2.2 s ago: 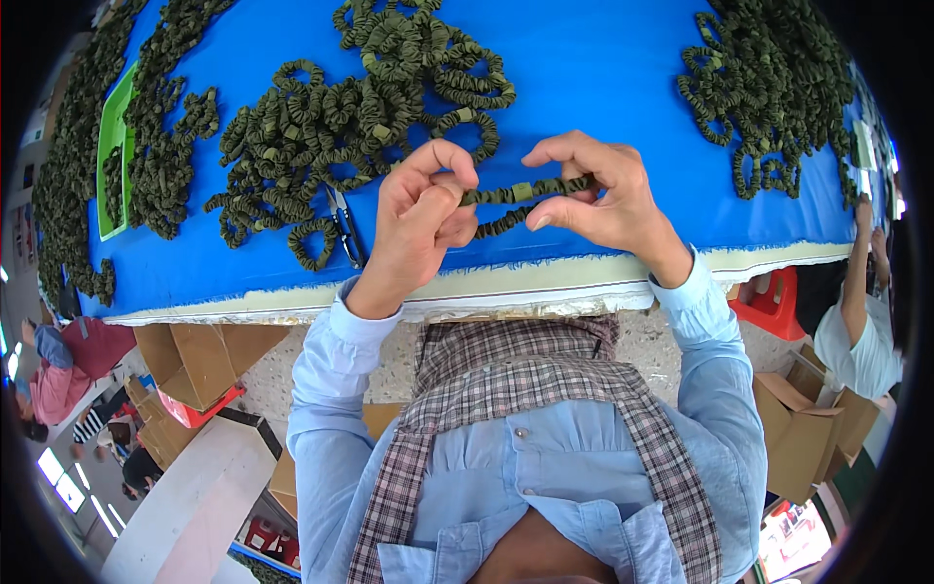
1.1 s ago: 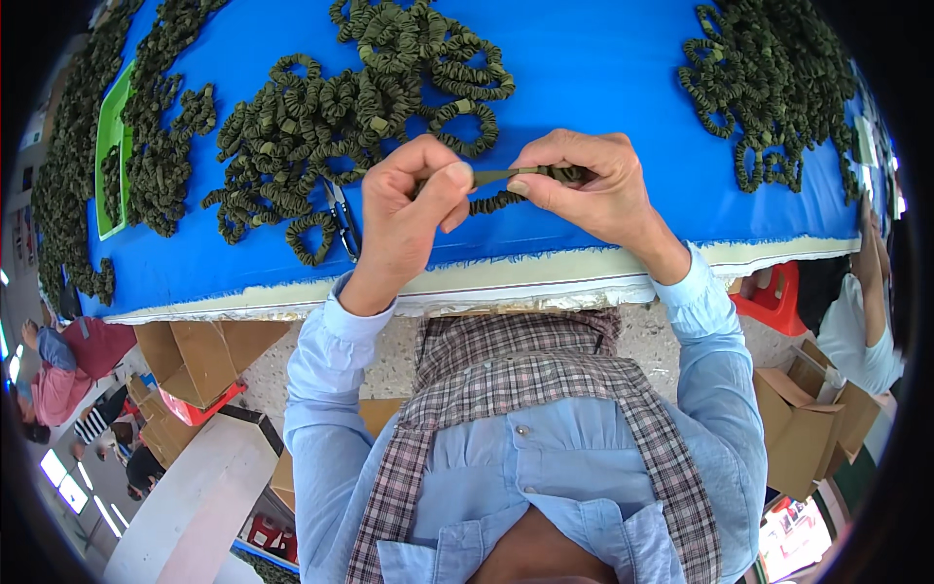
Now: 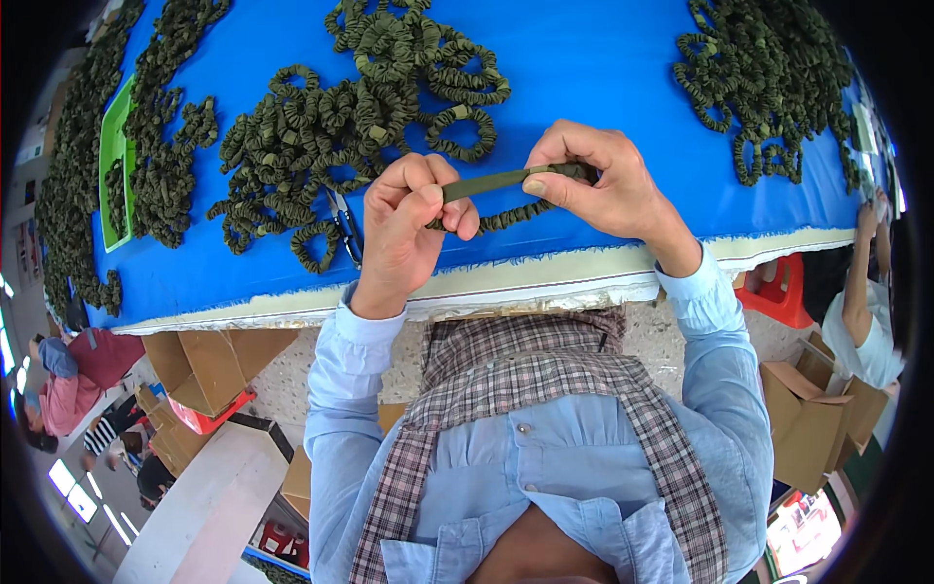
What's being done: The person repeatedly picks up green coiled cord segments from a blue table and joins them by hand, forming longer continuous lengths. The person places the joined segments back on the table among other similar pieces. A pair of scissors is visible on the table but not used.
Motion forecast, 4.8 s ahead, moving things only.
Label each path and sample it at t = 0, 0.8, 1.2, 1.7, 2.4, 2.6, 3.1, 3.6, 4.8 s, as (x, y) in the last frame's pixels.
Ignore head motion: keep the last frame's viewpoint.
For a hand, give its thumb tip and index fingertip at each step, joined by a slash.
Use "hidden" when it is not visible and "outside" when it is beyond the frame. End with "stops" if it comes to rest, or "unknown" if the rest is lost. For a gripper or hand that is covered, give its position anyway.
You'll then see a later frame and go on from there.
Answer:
green ruched hair tie: (511, 197) (513, 191) (516, 192) (529, 185) (495, 170) (494, 171) (505, 164) (507, 168) (498, 179)
left hand: (433, 184)/(430, 207) (457, 167)/(463, 194) (479, 157)/(491, 175) (488, 162)/(485, 182) (440, 138)/(469, 146) (460, 143)/(478, 145) (458, 142)/(481, 140) (496, 155)/(498, 127) (518, 179)/(513, 149)
right hand: (532, 184)/(538, 174) (535, 179)/(522, 131) (524, 196)/(508, 128) (512, 179)/(507, 166) (512, 174)/(503, 117) (511, 178)/(499, 120) (551, 128)/(520, 116) (521, 156)/(520, 148) (530, 157)/(536, 172)

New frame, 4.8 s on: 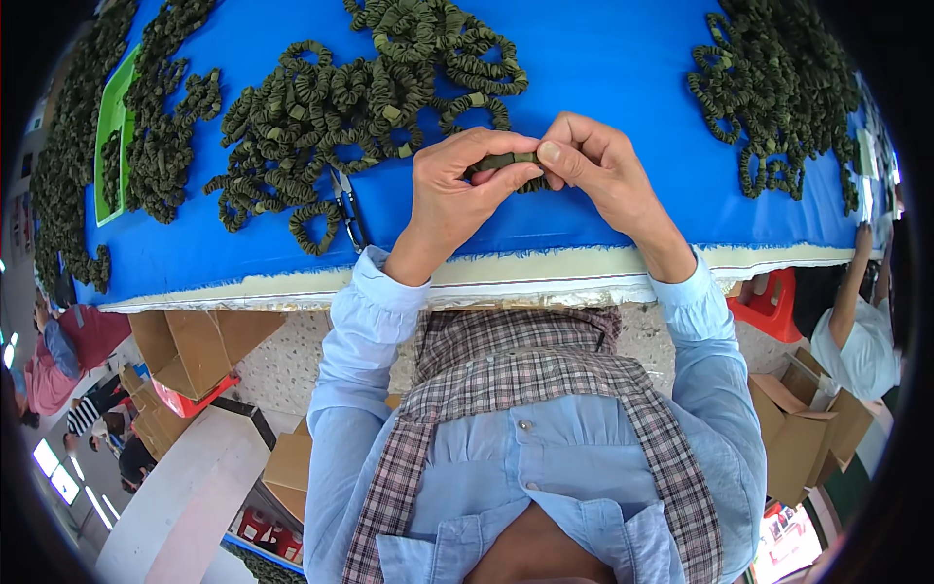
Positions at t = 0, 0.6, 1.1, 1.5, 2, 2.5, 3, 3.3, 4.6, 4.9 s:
green ruched hair tie: (511, 169) (518, 160) (516, 159) (513, 161) (346, 240) (369, 211) (409, 191) (416, 189) (333, 225) (521, 204)
black thread snips: (349, 209) (349, 209) (349, 209) (349, 209) (394, 190) (452, 168) (439, 253) (443, 252) (417, 225) (400, 231)
left hand: (530, 171)/(527, 141) (515, 147)/(520, 131) (509, 143)/(505, 126) (500, 143)/(502, 126) (311, 249)/(290, 232) (350, 235)/(334, 221) (400, 225)/(379, 221) (413, 223)/(392, 219) (291, 228)/(280, 219) (480, 199)/(479, 184)
right hand: (547, 149)/(549, 166) (546, 140)/(540, 152) (540, 141)/(530, 146) (534, 144)/(519, 144) (366, 221)/(347, 216) (478, 161)/(469, 148) (446, 240)/(442, 211) (449, 236)/(449, 206) (424, 218)/(428, 169) (528, 188)/(517, 167)

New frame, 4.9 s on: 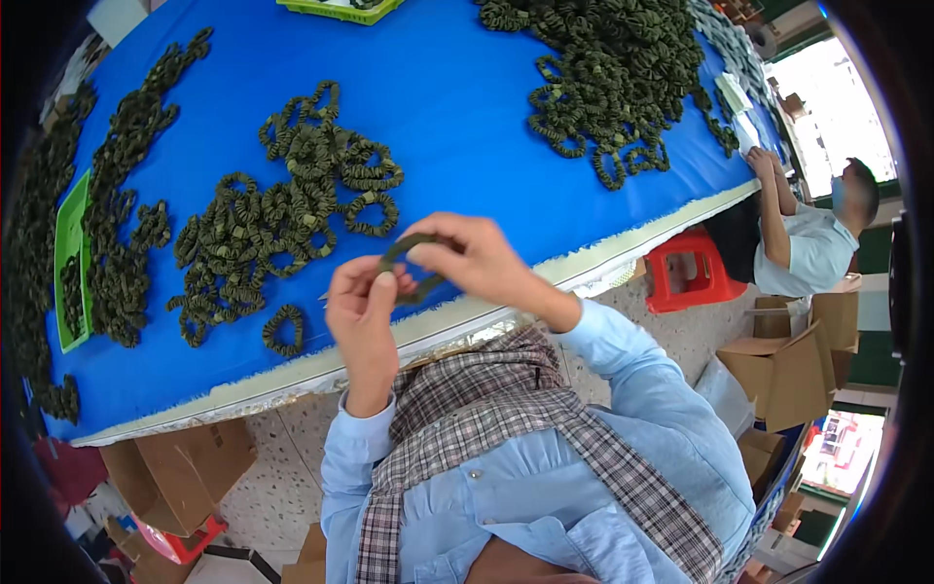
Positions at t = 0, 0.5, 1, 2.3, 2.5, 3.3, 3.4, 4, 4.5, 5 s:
green ruched hair tie: (417, 267) (531, 105) hidden hidden hidden hidden hidden hidden hidden hidden
green ruched hair tie: (285, 330) (286, 333) (261, 315) (387, 250) (390, 245) (398, 245) (406, 252) (427, 257) (429, 249) (421, 249)
black thread snips: (325, 296) (325, 296) (311, 301) (289, 304) stops
left hand: (385, 271)/(382, 261) (297, 322)/(281, 317) (248, 312)/(245, 311) (360, 251)/(357, 239) (351, 248)/(348, 236) (390, 242)/(393, 226) (402, 244)/(398, 228) (385, 245)/(395, 244) (400, 233)/(408, 234) (436, 242)/(427, 236)
right hand: (418, 253)/(407, 240) (520, 113)/(533, 89) (357, 301)/(347, 285) (406, 212)/(393, 203) (411, 203)/(392, 197) (418, 263)/(411, 242) (423, 267)/(417, 244) (450, 210)/(457, 215) (445, 223)/(453, 233) (441, 226)/(450, 239)

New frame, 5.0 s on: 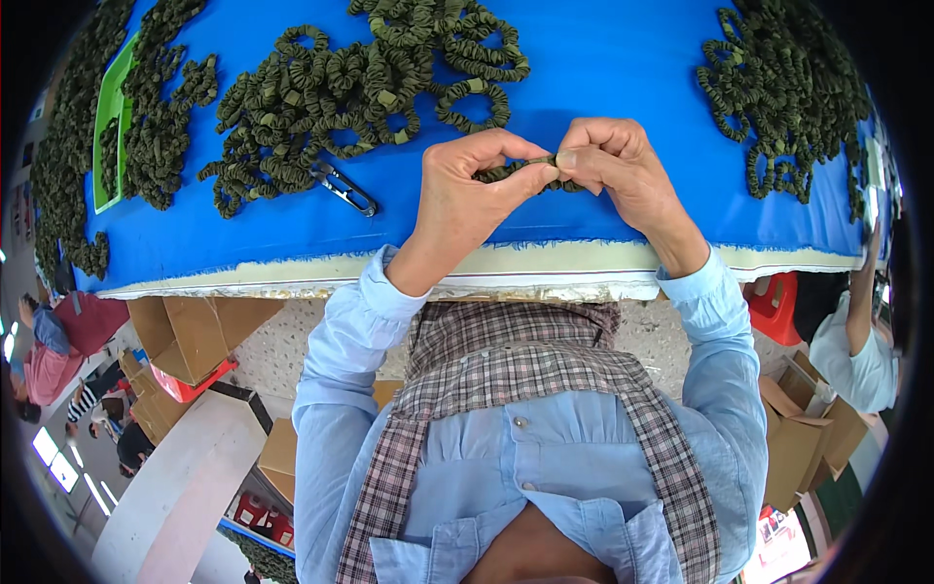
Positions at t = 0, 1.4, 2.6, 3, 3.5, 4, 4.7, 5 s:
green ruched hair tie: (531, 174) (535, 157) (536, 178) (552, 171) (585, 151) (537, 161) (535, 160) (529, 169)
left hand: (552, 171)/(542, 157) (508, 168)/(507, 158) (530, 184)/(528, 171) (557, 180)/(538, 156) (555, 158)/(542, 152) (497, 140)/(512, 125) (507, 173)/(511, 145) (491, 179)/(515, 124)
right hand: (567, 156)/(571, 175) (607, 120)/(603, 135) (580, 145)/(581, 168) (591, 147)/(602, 170) (619, 116)/(624, 141) (595, 126)/(593, 149) (593, 131)/(593, 153) (557, 171)/(557, 169)

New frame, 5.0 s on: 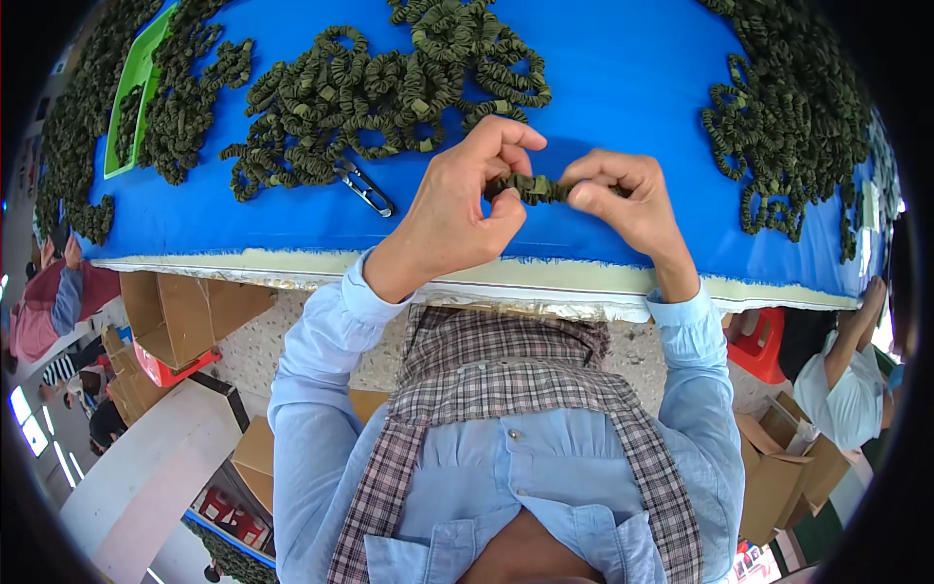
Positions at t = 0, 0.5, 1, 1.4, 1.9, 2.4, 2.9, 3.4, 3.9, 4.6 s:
green ruched hair tie: (543, 188) (561, 186) (571, 187) (568, 187) (569, 180) (576, 176) (586, 179) (574, 191) (573, 181) (555, 182)
left hand: (507, 194)/(535, 146) (507, 191)/(539, 160) (510, 189)/(543, 163) (558, 195)/(561, 161) (534, 179)/(533, 170) (534, 176)/(537, 154) (554, 162)/(551, 148) (553, 172)/(547, 158) (552, 168)/(543, 154) (577, 191)/(581, 157)
right hand: (568, 193)/(568, 191) (592, 176)/(592, 181) (611, 167)/(608, 167) (586, 184)/(585, 179) (597, 171)/(595, 174) (605, 162)/(602, 169) (580, 168)/(580, 168) (598, 156)/(581, 159) (588, 164)/(587, 162) (590, 163)/(587, 138)

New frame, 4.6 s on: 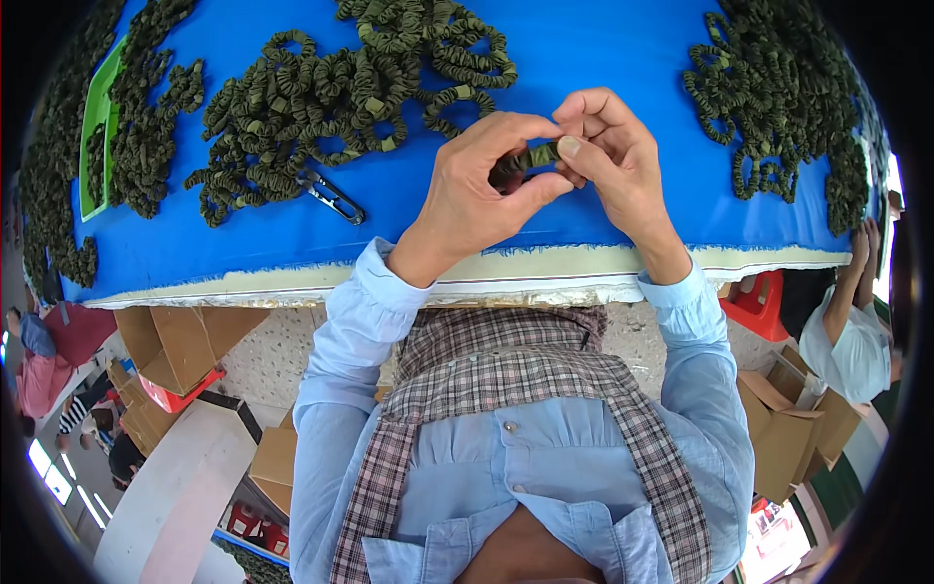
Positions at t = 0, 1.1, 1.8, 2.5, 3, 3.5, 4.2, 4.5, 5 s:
green ruched hair tie: (530, 166) (547, 159) (547, 162) (556, 155) (541, 159) (537, 165) (536, 163) (539, 160) (545, 161)
left hand: (555, 173)/(556, 137) (541, 168)/(539, 134) (538, 164)/(531, 125) (511, 139)/(516, 124) (525, 154)/(522, 129) (517, 156)/(517, 129) (548, 161)/(539, 140) (540, 162)/(532, 149) (538, 173)/(530, 140)
right hand: (566, 142)/(561, 115) (558, 138)/(556, 138) (554, 151)/(549, 147) (603, 104)/(582, 115) (586, 125)/(564, 129) (570, 133)/(553, 135) (577, 126)/(571, 97) (598, 119)/(595, 92) (564, 138)/(560, 141)

